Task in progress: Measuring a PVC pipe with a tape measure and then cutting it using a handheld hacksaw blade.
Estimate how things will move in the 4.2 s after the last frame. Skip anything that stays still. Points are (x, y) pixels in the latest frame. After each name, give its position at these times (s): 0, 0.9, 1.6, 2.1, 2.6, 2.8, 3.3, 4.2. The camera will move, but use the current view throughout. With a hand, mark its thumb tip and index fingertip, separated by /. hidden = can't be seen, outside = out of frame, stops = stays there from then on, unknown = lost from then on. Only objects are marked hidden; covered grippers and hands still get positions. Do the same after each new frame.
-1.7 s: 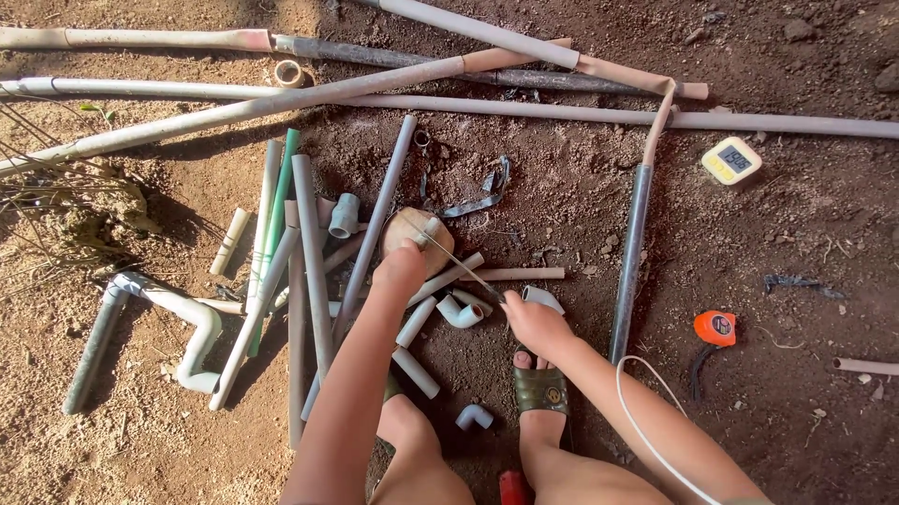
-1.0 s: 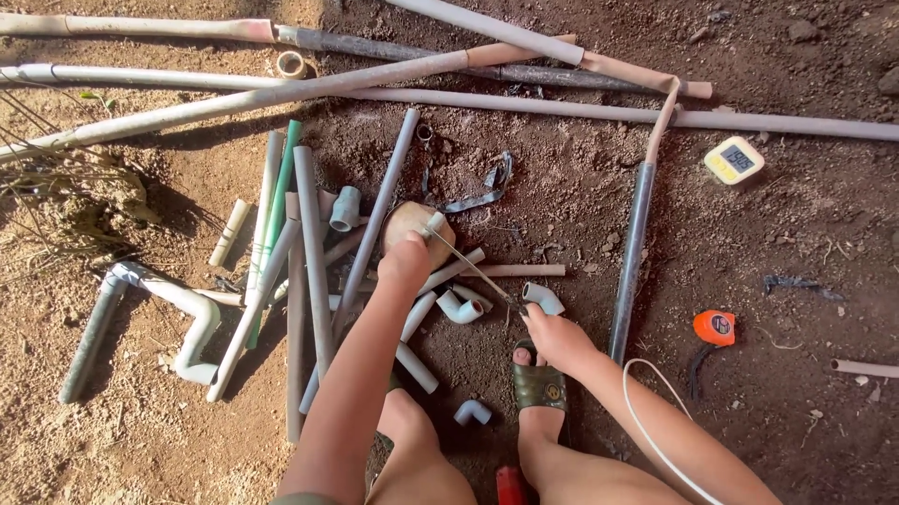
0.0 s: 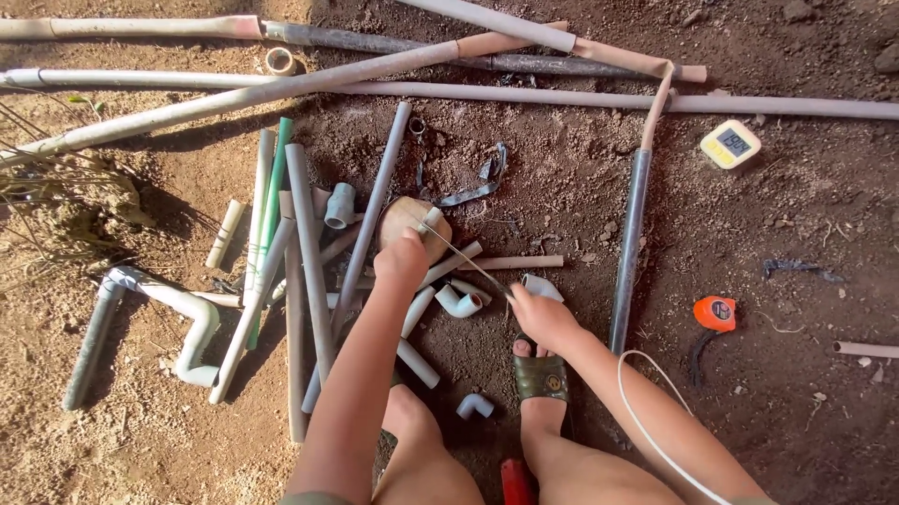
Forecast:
right hand: (513, 304)/(515, 299) (538, 303)/(540, 296) (502, 289)/(504, 289) (501, 305)/(504, 297) (523, 327)/(527, 322) (504, 312)/(509, 305) (517, 321)/(520, 314) (526, 319)/(528, 310)

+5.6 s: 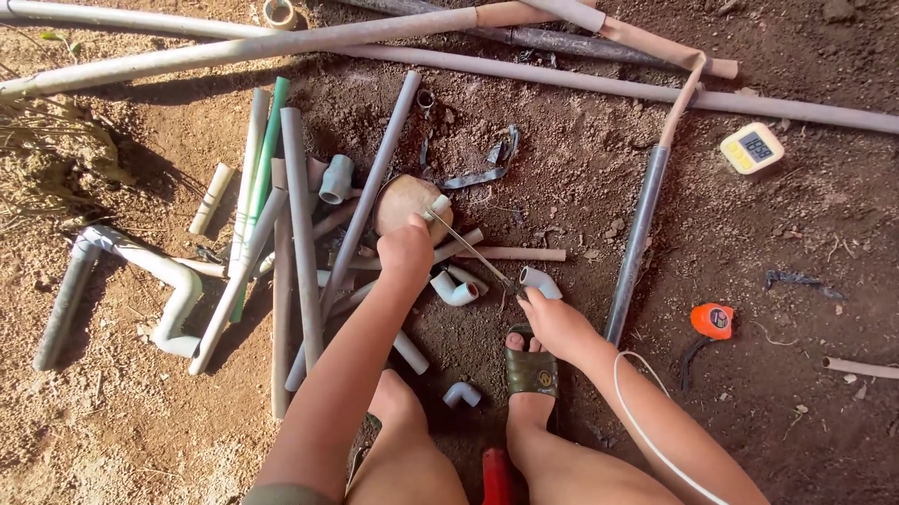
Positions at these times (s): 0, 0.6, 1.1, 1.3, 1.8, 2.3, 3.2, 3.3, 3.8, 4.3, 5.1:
hacksaw blade: (473, 251) (480, 256) (470, 261) (465, 260) (435, 234) (463, 257) (443, 241) (462, 258) (444, 244) (446, 245) (468, 266)
left hand: (416, 238)/(413, 232) (411, 235)/(405, 227) (404, 243)/(394, 235) (403, 241)/(395, 238) (409, 241)/(395, 235) (411, 240)/(397, 235) (406, 240)/(392, 221) (406, 240)/(392, 223) (399, 241)/(395, 233) (400, 240)/(396, 233) (409, 248)/(405, 239)
right hand: (520, 308)/(525, 296) (532, 313)/(535, 304) (529, 317)/(531, 308) (526, 317)/(529, 307) (491, 287)/(496, 281) (512, 312)/(517, 303) (499, 297)/(503, 288) (512, 308)/(516, 300) (500, 302)/(504, 296) (501, 300)/(505, 290) (523, 325)/(527, 314)

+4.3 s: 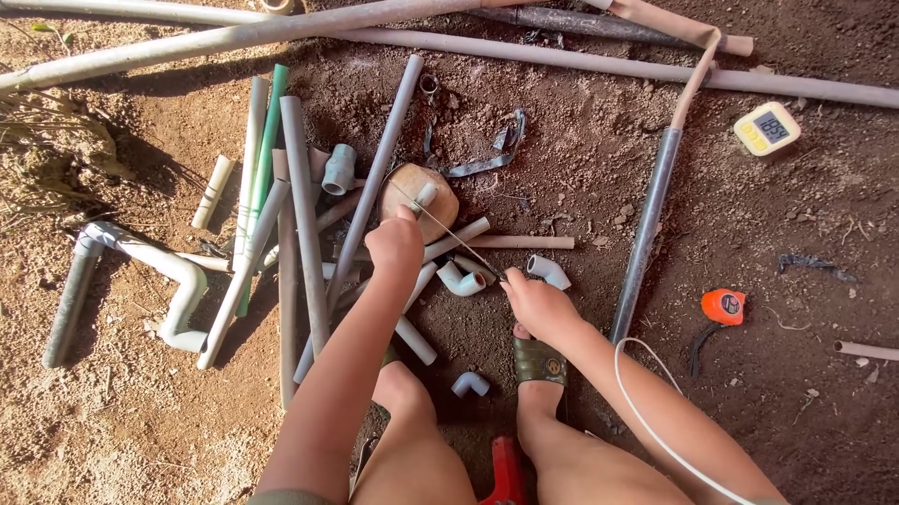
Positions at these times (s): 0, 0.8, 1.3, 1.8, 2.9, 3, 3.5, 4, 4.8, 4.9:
hacksaw blade: (451, 234) (473, 256) (469, 252) (466, 250) (480, 258) stops
short pale PVC pipe with cut marks: (420, 202) (429, 208) stops
left hand: (403, 229)/(399, 222) (413, 237)/(408, 228) (413, 239)/(407, 232) (414, 240)/(405, 230) (417, 246)/(410, 221) (414, 248)/(410, 223) (430, 229)/(410, 244) (427, 235)/(405, 233) (427, 228)/(410, 244) (427, 229)/(410, 245)
right hand: (507, 291)/(511, 281) (529, 315)/(533, 305) (526, 308)/(530, 296) (530, 308)/(533, 296) (542, 318)/(544, 305) stops

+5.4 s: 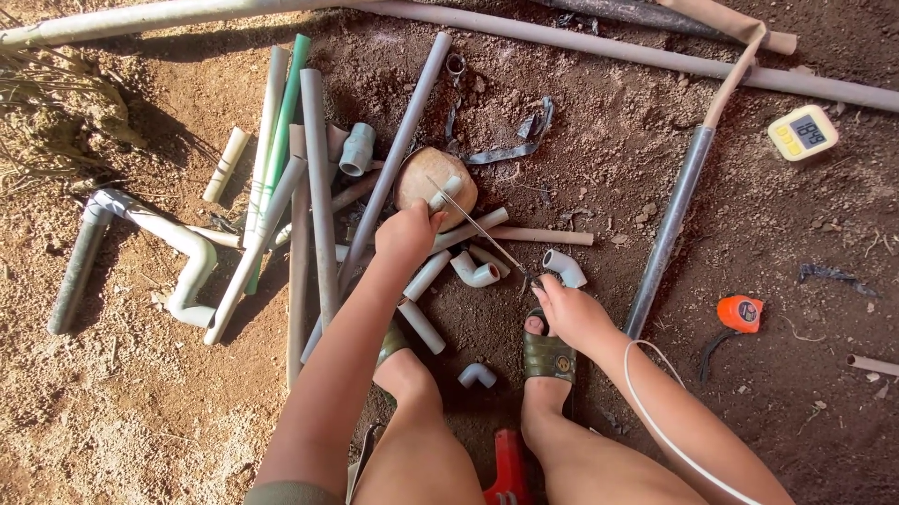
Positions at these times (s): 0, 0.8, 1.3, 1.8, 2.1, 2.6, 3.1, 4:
hacksaw blade: (480, 230) (474, 225) (471, 222) (461, 209) (455, 207) (488, 233) (493, 244) (450, 210)
left hand: (440, 212)/(420, 224) (443, 214)/(422, 224) (441, 215)/(422, 226) (445, 212)/(422, 223) (441, 205)/(419, 218) (436, 203)/(417, 222) (443, 216)/(428, 247) (441, 213)/(416, 226)
right hand: (540, 294)/(541, 286) (528, 292)/(531, 280) (527, 286)/(531, 276) (520, 265)/(525, 261) (513, 265)/(519, 257) (554, 294)/(558, 287) (557, 299)/(558, 289) (499, 263)/(506, 256)

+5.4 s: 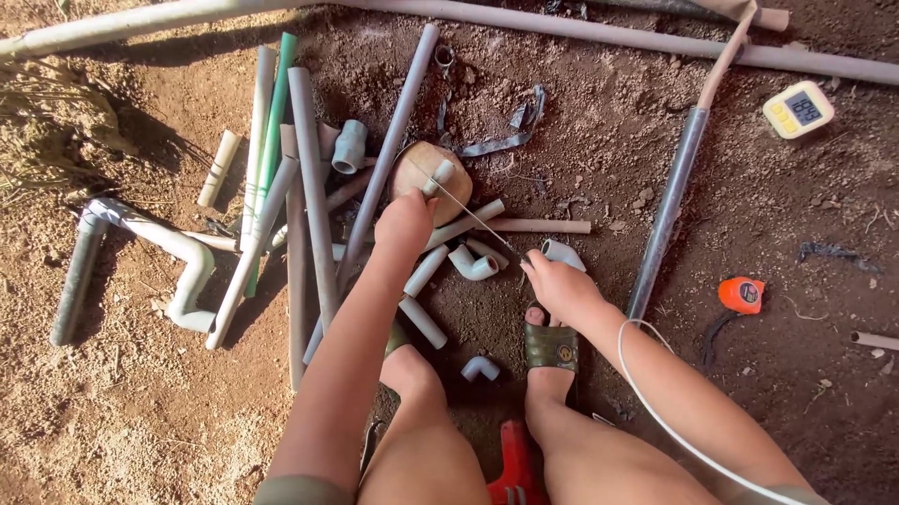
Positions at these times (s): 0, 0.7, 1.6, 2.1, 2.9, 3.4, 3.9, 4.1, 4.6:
hacksaw blade: (468, 210) (456, 200) (478, 229) (478, 225) (482, 218) (476, 215) (480, 226) (464, 210) (478, 227)
short pale PVC pipe with cut marks: (435, 181) (441, 184) (438, 183) (437, 182) (426, 178) (433, 179) (435, 179) (435, 180) (450, 196)
right hand: (525, 272)/(530, 259) (509, 260)/(512, 248) (526, 284)/(531, 275) (526, 278)/(530, 266) (541, 272)/(544, 263) (537, 275)/(540, 265) (534, 288)/(540, 278) (517, 272)/(523, 264) (529, 284)/(534, 276)

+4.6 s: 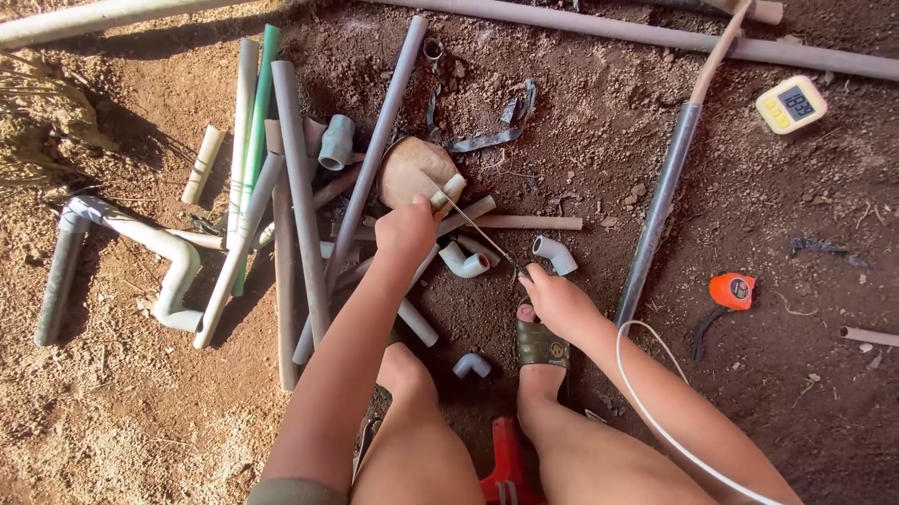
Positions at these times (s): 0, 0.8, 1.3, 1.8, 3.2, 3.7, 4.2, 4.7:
hacksaw blade: (473, 224) (484, 231) (479, 224) (469, 210) (473, 218) (510, 239) (498, 218) (493, 220)
short pale PVC pipe with cut marks: (445, 194) (434, 182) (437, 181) (440, 177) (442, 183) (405, 176) (434, 195) (434, 199)
left hand: (440, 212)/(418, 216) (432, 203)/(410, 212) (433, 200)/(411, 211) (438, 199)/(413, 210) (434, 203)/(415, 205) (411, 203)/(388, 211) (451, 220)/(435, 230) (443, 218)/(435, 226)
right hand: (525, 283)/(530, 275) (542, 292)/(544, 281) (530, 282)/(532, 267) (519, 267)/(522, 254) (526, 276)/(531, 262) (567, 296)/(569, 285) (555, 277)/(557, 261) (544, 275)/(544, 266)

